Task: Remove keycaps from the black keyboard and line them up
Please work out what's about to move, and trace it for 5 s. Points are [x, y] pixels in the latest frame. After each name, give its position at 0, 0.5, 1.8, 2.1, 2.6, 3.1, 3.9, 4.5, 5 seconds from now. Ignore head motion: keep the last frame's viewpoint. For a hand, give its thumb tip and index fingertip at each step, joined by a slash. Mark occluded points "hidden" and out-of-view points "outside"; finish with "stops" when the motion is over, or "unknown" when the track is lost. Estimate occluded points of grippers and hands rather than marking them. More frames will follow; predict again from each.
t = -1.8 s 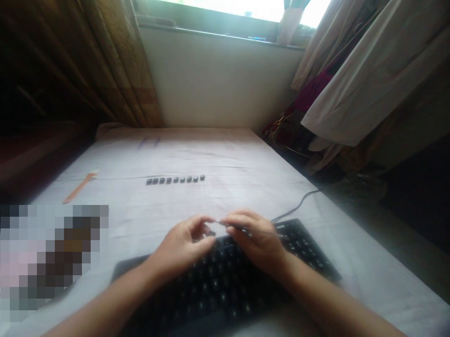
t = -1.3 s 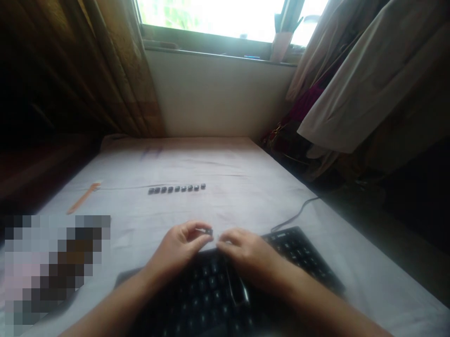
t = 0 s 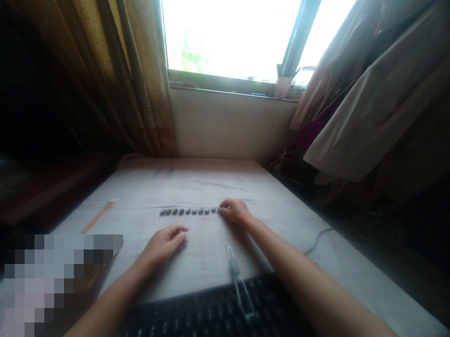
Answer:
right hand: [220, 210]/[220, 208] [221, 210]/[219, 209] [221, 210]/[220, 206] [210, 213]/[208, 207] [208, 212]/[207, 209] [203, 213]/[201, 209] [209, 211]/[205, 210] [213, 204]/[210, 205] [240, 253]/[225, 255]

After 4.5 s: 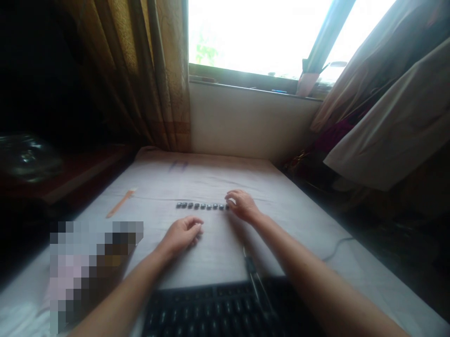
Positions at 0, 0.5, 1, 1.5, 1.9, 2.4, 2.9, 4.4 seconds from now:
wire keycap puller with black handle: [250, 266] [250, 266] [258, 261] [297, 250] [290, 264] [279, 270] [278, 268] [287, 268]
left hand: [201, 227]/[203, 225] [202, 228]/[203, 225] [203, 228]/[203, 224] [203, 229]/[202, 224] [203, 231]/[200, 224] [205, 230]/[201, 225] [206, 231]/[203, 226] [261, 302]/[261, 279]
right hand: [228, 201]/[224, 201] [256, 252]/[241, 251] [257, 252]/[252, 255] [288, 260]/[283, 256] [282, 275]/[281, 276] [275, 277]/[275, 284] stops

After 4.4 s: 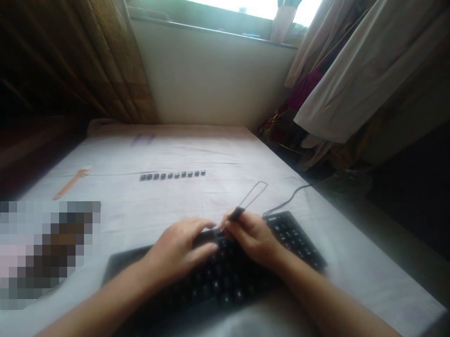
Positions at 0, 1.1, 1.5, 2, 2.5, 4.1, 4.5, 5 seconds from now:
wire keycap puller with black handle: [237, 214] [231, 229] [226, 244] hidden hidden [222, 241] stops
black keycap: [217, 233] [207, 232] [207, 226] [205, 225] [210, 231] [209, 171] stops
left hand: [214, 245]/[217, 228] [209, 234]/[211, 235] [207, 228]/[208, 228] [205, 228]/[209, 223] [211, 234]/[220, 227] [176, 202]/[180, 204] unknown
right hand: [225, 222]/[223, 229] [219, 230]/[211, 231] [220, 232]/[210, 230] [218, 235]/[215, 238] [217, 231]/[209, 230] [208, 171]/[209, 168] [226, 176]/[222, 171] [268, 182]/[263, 183]

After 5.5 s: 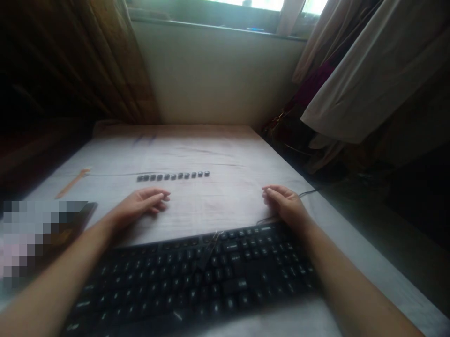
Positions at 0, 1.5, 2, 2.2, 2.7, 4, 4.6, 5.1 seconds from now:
wire keycap puller with black handle: [207, 256] [238, 200] [242, 217] [239, 219] [229, 225] [245, 213] [239, 207] [223, 212]
black keycap: hidden hidden hidden hidden hidden [226, 236] [215, 230] [204, 227]
left hand: [165, 197]/[169, 197] [160, 203]/[163, 200] [161, 203]/[164, 201] [162, 203]/[165, 200] [162, 203]/[165, 200] [163, 202]/[165, 200] [178, 219]/[182, 212] [205, 235]/[207, 232]
right hand: [265, 191]/[263, 191] [232, 213]/[224, 205] [232, 222]/[230, 223] [232, 224]/[229, 228] [223, 231]/[221, 235] [235, 219]/[231, 221] [227, 211]/[224, 214] [213, 217]/[208, 218]

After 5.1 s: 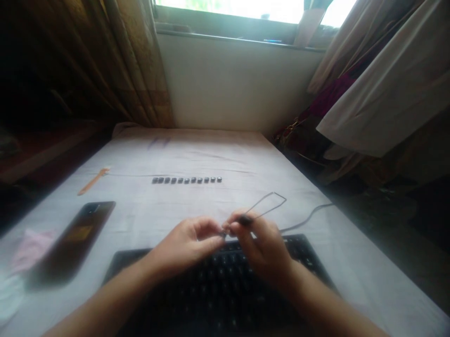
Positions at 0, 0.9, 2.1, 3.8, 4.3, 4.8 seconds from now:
wire keycap puller with black handle: [244, 220] [230, 266] [227, 254] [227, 254] [227, 254] [233, 249]
black keycap: [224, 234] [207, 221] [231, 178] hidden [225, 180] [225, 180]
left hand: [224, 242]/[225, 239] [210, 226]/[210, 221] [183, 203]/[185, 196] [163, 195]/[166, 194] stops
right hand: [235, 225]/[230, 226] [223, 249]/[221, 257] [232, 184]/[229, 184] unknown

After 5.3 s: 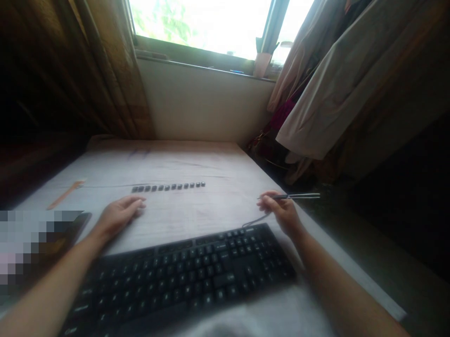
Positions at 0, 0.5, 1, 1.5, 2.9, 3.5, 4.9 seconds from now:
wire keycap puller with black handle: [281, 197] [271, 211] [254, 192] [221, 201] [213, 231] [221, 210] [194, 213]
black keycap: hidden hidden hidden hidden hidden [210, 232] [183, 231]
left hand: [144, 202]/[144, 200] [138, 210]/[137, 206] [132, 212]/[134, 207] [133, 213]/[133, 209] [133, 215]/[134, 210] [134, 216]/[135, 210] [185, 236]/[187, 234]
right hand: [262, 196]/[260, 198] [256, 206]/[254, 213] [241, 187]/[237, 194] [214, 213]/[211, 215] [208, 234]/[211, 242] [214, 219]/[214, 225] [185, 221]/[183, 227]

